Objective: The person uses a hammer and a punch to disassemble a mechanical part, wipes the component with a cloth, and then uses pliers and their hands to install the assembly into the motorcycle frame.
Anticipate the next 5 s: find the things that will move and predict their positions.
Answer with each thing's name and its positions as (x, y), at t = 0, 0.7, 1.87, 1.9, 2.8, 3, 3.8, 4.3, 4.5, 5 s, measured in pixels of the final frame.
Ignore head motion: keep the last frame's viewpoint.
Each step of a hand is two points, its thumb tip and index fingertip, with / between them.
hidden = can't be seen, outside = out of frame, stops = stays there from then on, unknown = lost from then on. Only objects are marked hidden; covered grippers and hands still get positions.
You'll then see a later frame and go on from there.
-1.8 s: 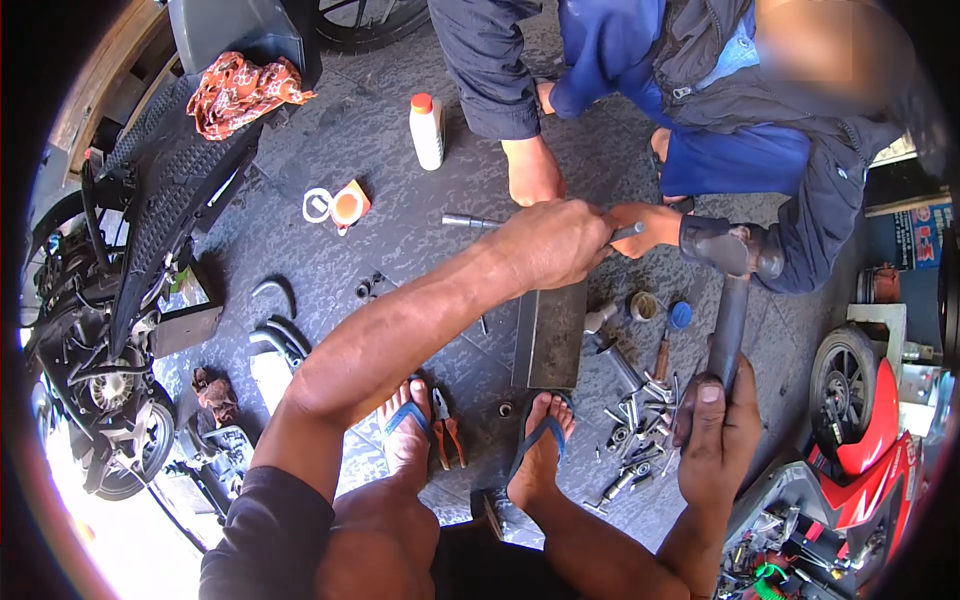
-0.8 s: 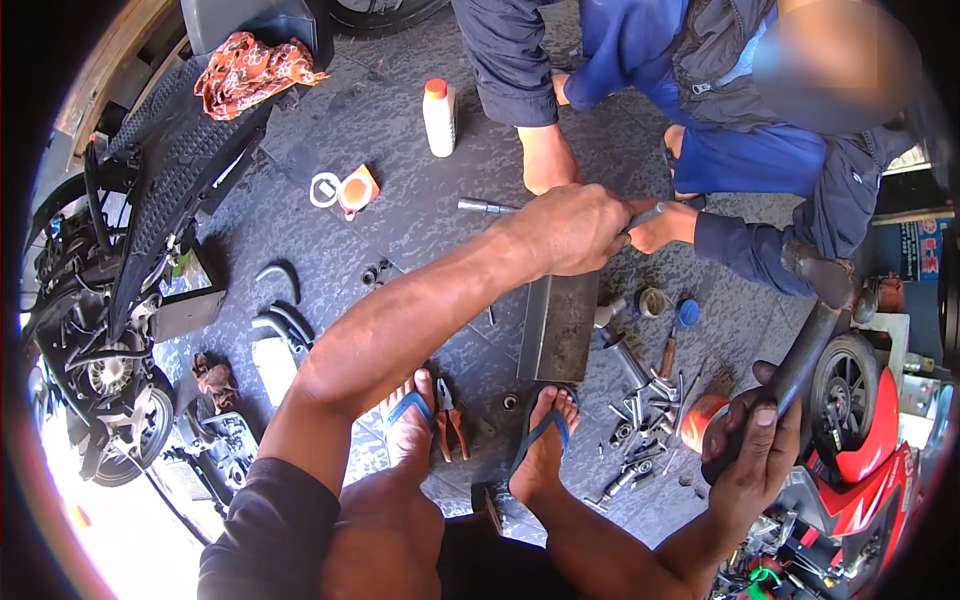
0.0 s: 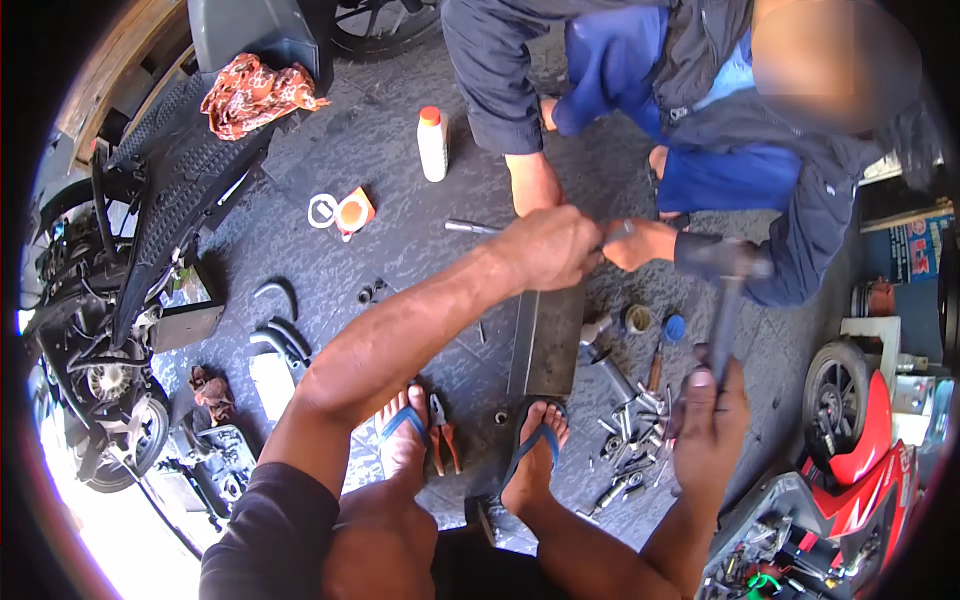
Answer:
hammer with dark handle: (723, 322) (742, 340) (436, 386) stops
steel T-handle socket wrench: (528, 235) (529, 242) (401, 304) (405, 302) (390, 307) stops
silver water pump housing: hidden hidden (579, 239) (587, 237) (568, 277) (570, 278) (570, 286) (575, 298) (578, 305) (537, 322)
left hand: (591, 258)/(575, 250) (593, 262)/(584, 250) (428, 284)/(413, 287) (433, 282)/(419, 284) (525, 308)/(525, 297) (527, 309)/(524, 293) (533, 322)/(528, 293) (497, 283)/(495, 281) (410, 232)/(428, 258) (505, 308)/(544, 343)
right hand: (699, 372)/(692, 365) (741, 391)/(728, 364) (575, 276)/(587, 256) (592, 254)/(603, 236) (592, 248)/(587, 254) (593, 250)/(589, 253) (598, 255)/(588, 261) (607, 263)/(594, 269) (611, 274)/(606, 278) (562, 333)/(569, 319)

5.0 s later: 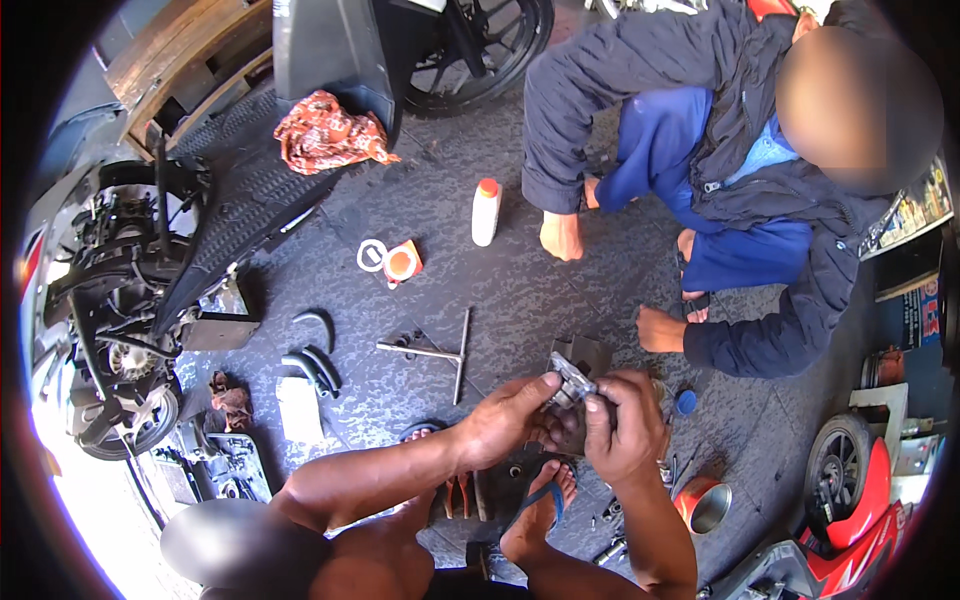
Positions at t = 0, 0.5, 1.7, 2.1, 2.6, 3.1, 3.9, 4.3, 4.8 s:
silver water pump housing: (570, 384) (502, 484) (453, 469) (486, 445) (546, 424) (603, 461) (595, 487) (590, 493) (587, 489)
left hand: (544, 369)/(572, 403) (473, 528)/(513, 460) (460, 529)/(452, 432) (495, 494)/(481, 410) (531, 460)/(547, 399) (577, 498)/(600, 428) (564, 514)/(584, 454) (564, 520)/(580, 464) (564, 514)/(579, 462)
right hand: (591, 395)/(600, 383) (570, 585)/(614, 503) (626, 399)/(644, 392) (622, 389)/(639, 382) (657, 422)/(674, 401) (608, 547)/(615, 527) (585, 573)/(591, 536) (590, 573)/(604, 516) (587, 567)/(615, 507)

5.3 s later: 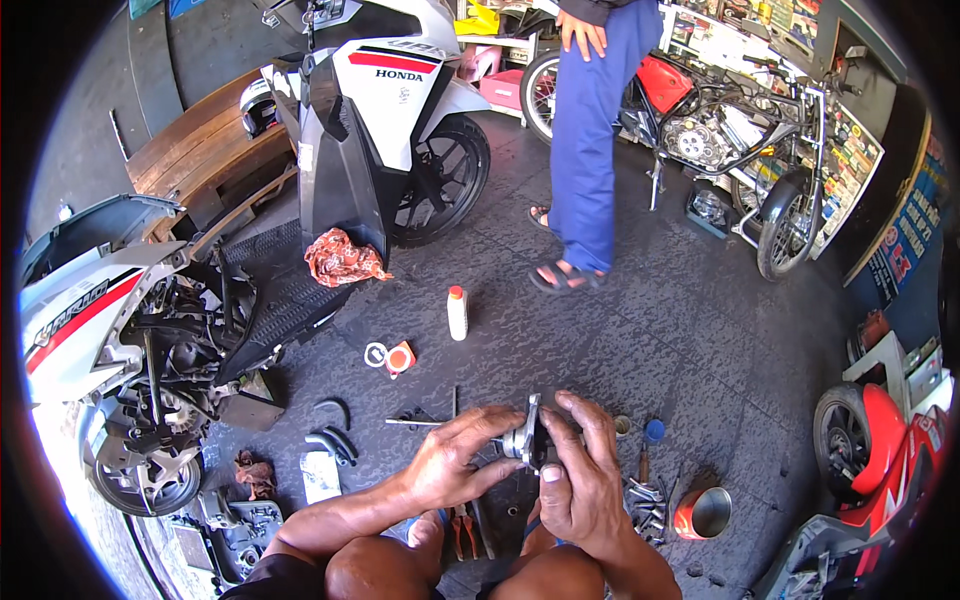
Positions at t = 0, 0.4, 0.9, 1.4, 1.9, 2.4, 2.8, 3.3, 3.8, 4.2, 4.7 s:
left hand: (516, 468)/(519, 419) (513, 481)/(523, 428) (480, 461)/(523, 431) (479, 450)/(527, 432) (484, 447)/(526, 419) (481, 446)/(526, 420) (487, 442)/(529, 416) (486, 440)/(519, 404) (497, 444)/(523, 405) (511, 463)/(523, 415) (497, 464)/(518, 417)
right hand: (547, 466)/(551, 414) (580, 462)/(565, 417) (580, 480)/(563, 436) (579, 485)/(556, 441) (556, 532)/(529, 481) (569, 482)/(561, 441) (556, 509)/(544, 463) (585, 508)/(557, 475) (534, 519)/(522, 479) (515, 508)/(508, 442) (570, 460)/(560, 401)

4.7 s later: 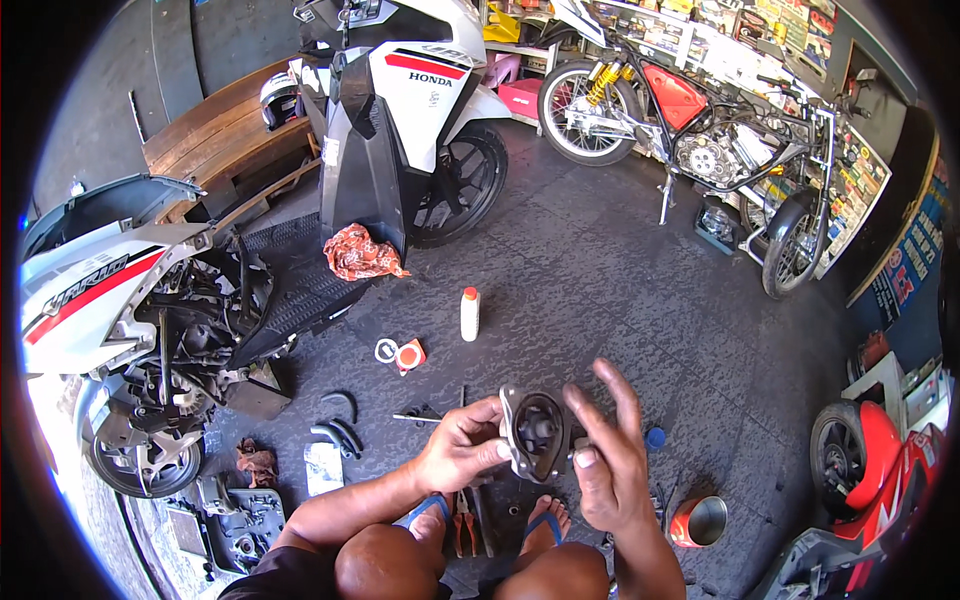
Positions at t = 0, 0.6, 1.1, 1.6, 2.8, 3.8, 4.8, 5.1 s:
silver water pump housing: (534, 433) (531, 417) (380, 531) outside (190, 418) (337, 481) stops
left hand: (508, 453)/(528, 411) (512, 424)/(540, 394) (420, 490)/(458, 435) outside/(303, 527) (235, 436)/(224, 406) (356, 483)/(361, 489) (304, 520)/(302, 519) (312, 569)/(328, 575)
right hand: (581, 448)/(571, 395) (549, 506)/(539, 454) (527, 566)/(529, 469) (350, 591)/(329, 515) (235, 427)/(242, 391) (469, 486)/(471, 476) (517, 575)/(526, 574) (473, 549)/(481, 544)

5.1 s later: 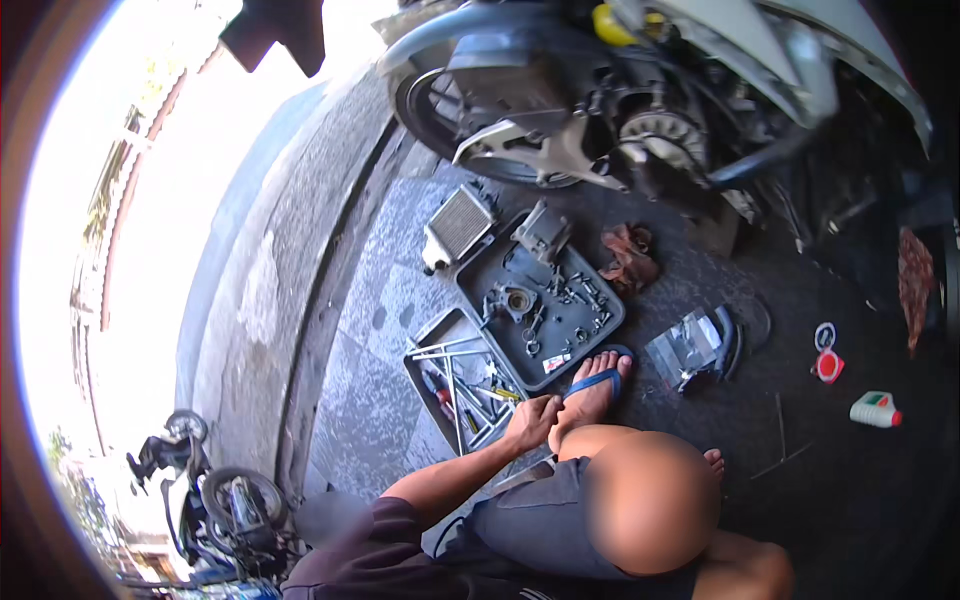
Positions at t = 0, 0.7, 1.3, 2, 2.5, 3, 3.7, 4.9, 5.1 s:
orange-handled pliers: hidden hidden hidden hidden hidden hidden hidden (792, 417) (760, 372)
thin L-shaped metal tool: hidden hidden hidden hidden (462, 394) (489, 388) (528, 380) (739, 276) (755, 274)
left hand: (559, 398)/(558, 408) (477, 408)/(477, 411) (469, 360)/(462, 362) (469, 357)/(453, 361) (472, 391)/(467, 392) (499, 404)/(500, 411) (533, 366)/(541, 371) (730, 210)/(745, 235) (737, 203)/(754, 225)
right hand: (652, 519)/(656, 517) (598, 517)/(607, 508) (611, 530)/(625, 519) (714, 528)/(728, 528) (737, 418)/(747, 404) (646, 288)/(655, 254) (736, 507)/(739, 508) (766, 480)/(776, 420) (750, 431)/(751, 391)

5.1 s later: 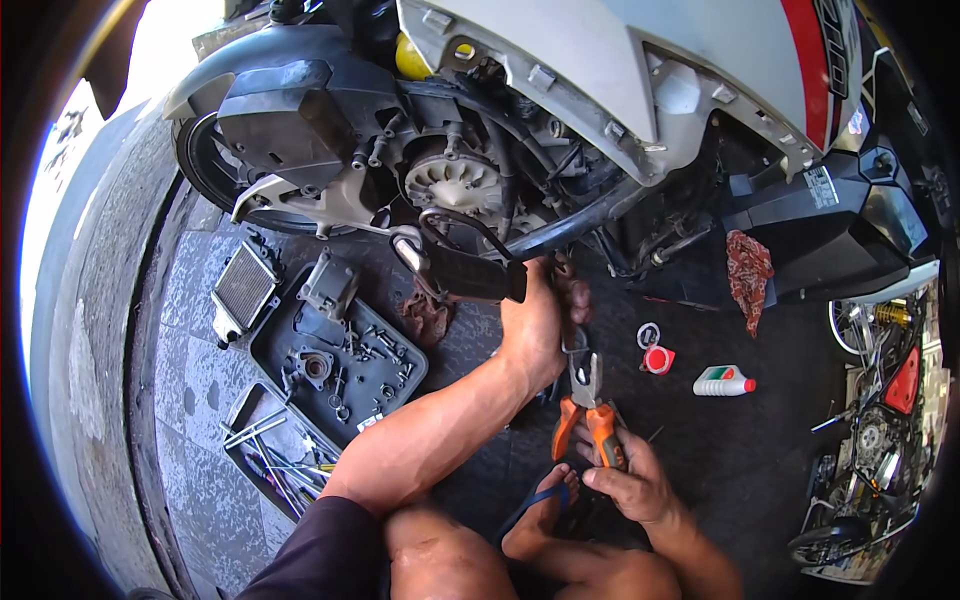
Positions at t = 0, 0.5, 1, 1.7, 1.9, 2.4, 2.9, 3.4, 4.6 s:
orange-handled pliers: (586, 411) (617, 359) (671, 309) (670, 274) (670, 275) (669, 272) (672, 272) (671, 267) (655, 258)
thin L-shaped metal tool: (564, 319) (598, 255) hidden hidden hidden hidden hidden hidden hidden
left hand: (538, 247)/(559, 269) (588, 207)/(606, 225) (645, 185)/(671, 213) (643, 171)/(669, 196) (642, 171)/(668, 194) (645, 170)/(671, 193) (644, 173)/(669, 195) (640, 172)/(665, 195) (625, 160)/(647, 169)
right hand: (591, 469)/(581, 427) (595, 424)/(599, 391) (650, 344)/(655, 345) (654, 296)/(672, 300) (655, 296)/(672, 298) (658, 304)/(663, 299) (664, 320)/(664, 296) (662, 317)/(666, 298) (644, 311)/(655, 305)

